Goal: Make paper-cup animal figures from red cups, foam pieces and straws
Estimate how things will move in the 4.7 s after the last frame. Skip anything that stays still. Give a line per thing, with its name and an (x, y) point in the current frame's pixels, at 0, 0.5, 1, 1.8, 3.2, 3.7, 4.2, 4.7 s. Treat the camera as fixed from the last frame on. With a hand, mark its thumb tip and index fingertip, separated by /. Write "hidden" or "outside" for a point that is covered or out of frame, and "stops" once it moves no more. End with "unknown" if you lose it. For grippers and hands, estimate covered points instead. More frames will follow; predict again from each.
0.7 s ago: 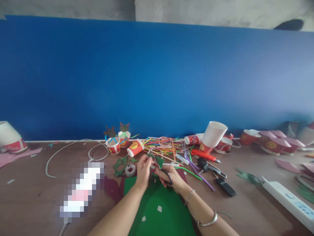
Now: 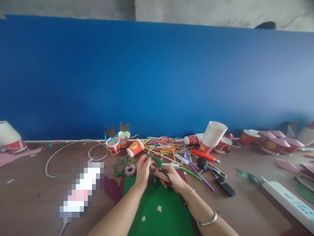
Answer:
black-handled scissors: (161, 170) (161, 170) (161, 170) (162, 170) (163, 170) (164, 168) (169, 163) (170, 160)
green foam cutout: (153, 157) (153, 157) (153, 158) (153, 160) (152, 164) (154, 164) (158, 164) (161, 158)
left hand: (151, 158)/(150, 164) (151, 158)/(150, 164) (151, 158)/(149, 164) (152, 159)/(151, 163) (150, 162)/(149, 165) (151, 163)/(149, 169) (159, 166)/(157, 170) (158, 165)/(157, 167)
right hand: (154, 173)/(158, 178) (155, 173)/(158, 178) (156, 174)/(159, 178) (157, 174)/(160, 178) (158, 176)/(160, 181) (161, 172)/(163, 178) (167, 164)/(166, 169) (167, 159)/(167, 165)

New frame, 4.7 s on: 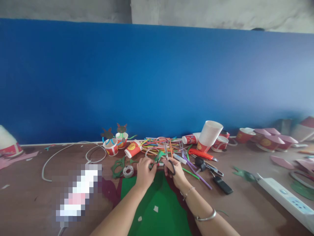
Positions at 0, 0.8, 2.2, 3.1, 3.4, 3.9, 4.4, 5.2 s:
black-handled scissors: (168, 160) (169, 160) (157, 172) (160, 170) stops
green foam cutout: (158, 158) (159, 162) (143, 153) (151, 156) stops
left hand: (156, 165)/(155, 167) (158, 165)/(156, 167) (145, 155)/(144, 157) (154, 159)/(156, 159) (154, 158)/(156, 160) (154, 158)/(155, 159) (153, 159)/(154, 159) (151, 158)/(150, 163)
right hand: (164, 159)/(165, 165) (164, 159)/(164, 162) (151, 176)/(153, 176) (152, 172)/(154, 173) (152, 172)/(155, 173) stops

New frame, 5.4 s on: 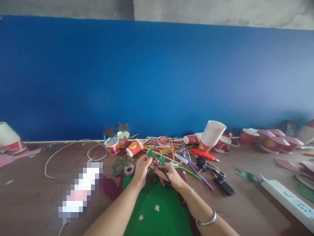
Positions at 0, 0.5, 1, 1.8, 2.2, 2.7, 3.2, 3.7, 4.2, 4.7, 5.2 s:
green foam cutout: (151, 154) (151, 153) (151, 154) (151, 155) (151, 155) (151, 156) (152, 157) (152, 159) (151, 156) (152, 158) (153, 160)
right hand: (154, 172)/(157, 176) (154, 172)/(156, 175) (154, 172)/(156, 164) (154, 172)/(157, 164) (154, 172)/(157, 165) (154, 173)/(157, 165) (155, 172)/(157, 167) (156, 174)/(157, 168) (158, 172)/(156, 164) (157, 172)/(158, 165) (157, 173)/(158, 167)

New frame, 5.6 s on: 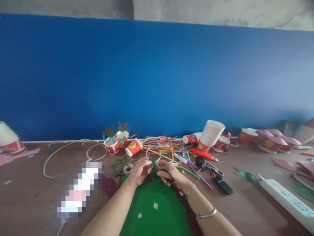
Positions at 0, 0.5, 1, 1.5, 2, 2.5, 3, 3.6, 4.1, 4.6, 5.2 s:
black-handled scissors: (161, 169) (163, 164) (169, 160) (162, 165) (159, 169) stops
left hand: (152, 162)/(149, 163) (154, 163)/(151, 163) (161, 167)/(158, 165) (152, 156)/(150, 161) (152, 157)/(150, 162) (152, 158)/(150, 162) (152, 158)/(150, 162) (152, 158)/(150, 162) (153, 159)/(151, 163) (154, 159)/(152, 163) (153, 157)/(150, 161)
right hand: (157, 173)/(157, 167) (157, 166)/(159, 162) (161, 162)/(163, 157) (156, 167)/(156, 166) (153, 173)/(155, 173) stops

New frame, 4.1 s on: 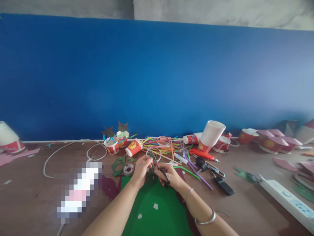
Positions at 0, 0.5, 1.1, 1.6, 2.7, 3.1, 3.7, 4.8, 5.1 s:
green foam cutout: (151, 156) (152, 157) (152, 158) (152, 160) (152, 160) (153, 161) (153, 161) (155, 164) (153, 172)
left hand: (153, 159)/(151, 163) (154, 159)/(152, 164) (153, 158)/(150, 162) (154, 159)/(151, 163) (152, 159)/(151, 162) (153, 160)/(152, 163) (153, 161)/(151, 163) (150, 158)/(149, 161) (149, 166)/(147, 169)
right hand: (153, 172)/(156, 174) (153, 172)/(157, 174) (152, 172)/(156, 174) (153, 172)/(156, 175) (153, 172)/(157, 175) (154, 172)/(156, 174) (153, 173)/(157, 175) (154, 171)/(156, 163) (159, 170)/(156, 163)

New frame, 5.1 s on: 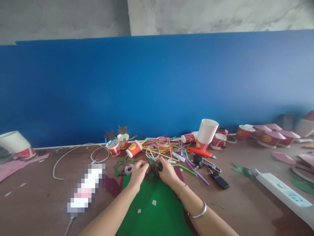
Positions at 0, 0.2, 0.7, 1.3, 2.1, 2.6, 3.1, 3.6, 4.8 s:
black-handled scissors: (158, 164) (164, 159) (172, 154) (167, 158) (158, 167) (159, 160) (160, 166) (162, 165) hidden
green foam cutout: (149, 168) (149, 179) (154, 181) (154, 188) stops
red paper cup with straw: (134, 149) (134, 149) (134, 149) (134, 149) (134, 149) (135, 147) (138, 145) (139, 154) (145, 156)
left hand: (149, 165)/(147, 168) (148, 175)/(147, 177) (152, 184)/(158, 177) (140, 176)/(145, 168) (135, 171)/(137, 162) (135, 153)/(130, 144) (138, 152)/(135, 146) (140, 162)/(132, 150) (146, 164)/(137, 152)
right hand: (159, 170)/(155, 163) (161, 163)/(161, 158) (168, 158)/(171, 151) (159, 159)/(165, 157) (154, 170)/(160, 168) (159, 165)/(158, 161) (165, 172)/(162, 169) (173, 169)/(168, 165) (156, 147)/(157, 154)

